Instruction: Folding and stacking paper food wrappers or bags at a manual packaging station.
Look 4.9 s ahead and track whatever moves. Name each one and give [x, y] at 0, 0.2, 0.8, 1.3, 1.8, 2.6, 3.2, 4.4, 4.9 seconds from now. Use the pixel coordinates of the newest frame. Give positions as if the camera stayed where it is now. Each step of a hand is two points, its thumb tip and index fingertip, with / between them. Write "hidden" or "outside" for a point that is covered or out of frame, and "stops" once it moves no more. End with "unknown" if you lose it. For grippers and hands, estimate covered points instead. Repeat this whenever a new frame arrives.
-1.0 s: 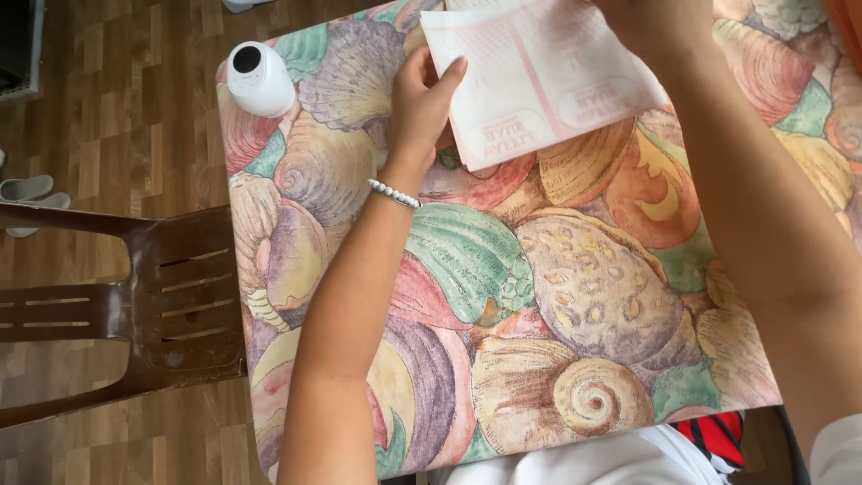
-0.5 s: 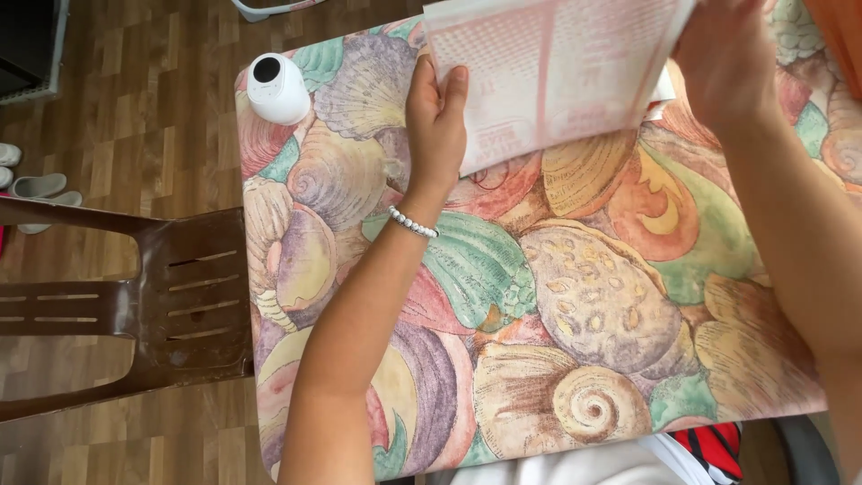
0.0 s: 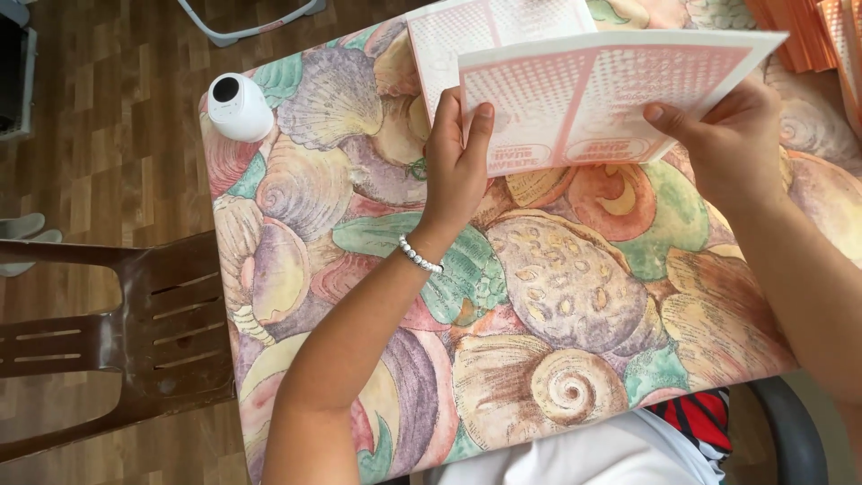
white and pink Waffle Haus wrapper sheets: [586, 101] [585, 103] [586, 107] [588, 109] [587, 108] [591, 115] [659, 219] [617, 245] [615, 244]
left hand: [485, 106]/[473, 131] [484, 106]/[485, 122] [487, 113]/[492, 117] [491, 122]/[492, 131] [494, 126]/[489, 107] [496, 128]/[499, 142] [556, 197]/[572, 187] [524, 185]/[525, 185] [519, 186]/[523, 187]
right hand: [646, 114]/[661, 80] [650, 116]/[664, 87] [647, 118]/[661, 94] [647, 116]/[662, 90] [645, 116]/[656, 94] [628, 85]/[679, 6] [645, 113]/[662, 116] [581, 179]/[581, 174] [605, 180]/[576, 183]

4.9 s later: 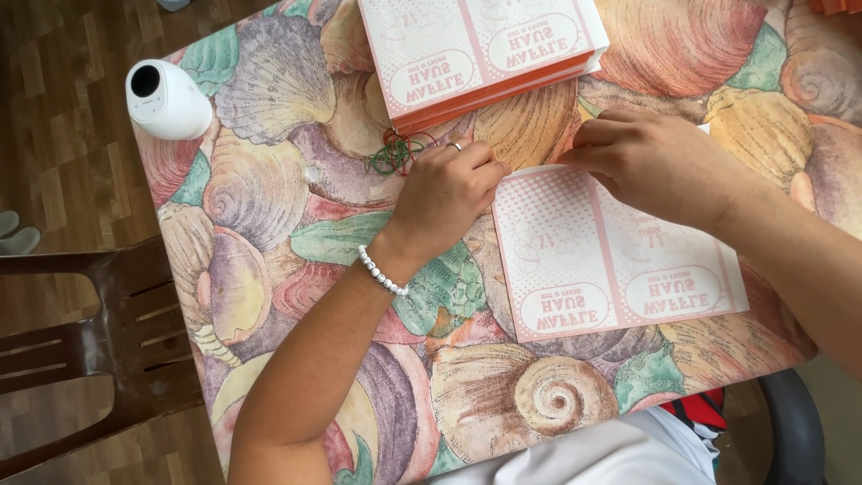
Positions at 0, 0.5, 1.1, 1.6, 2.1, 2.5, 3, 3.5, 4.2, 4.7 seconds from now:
left hand: [495, 176]/[500, 178] [512, 181]/[513, 183] [495, 178]/[487, 207] [480, 186]/[475, 203] [528, 212]/[540, 178] [536, 213]/[552, 171] [532, 208]/[549, 180] [551, 198]/[588, 162] [555, 203]/[591, 162] [592, 196]/[571, 171]
right hand: [594, 163]/[562, 168] [591, 178]/[565, 173] [589, 179]/[548, 176] [586, 181]/[540, 177] [597, 175]/[602, 181] [631, 175]/[610, 166] [696, 163]/[676, 160] [710, 157]/[636, 151] [665, 155]/[634, 144] [711, 154]/[694, 157]

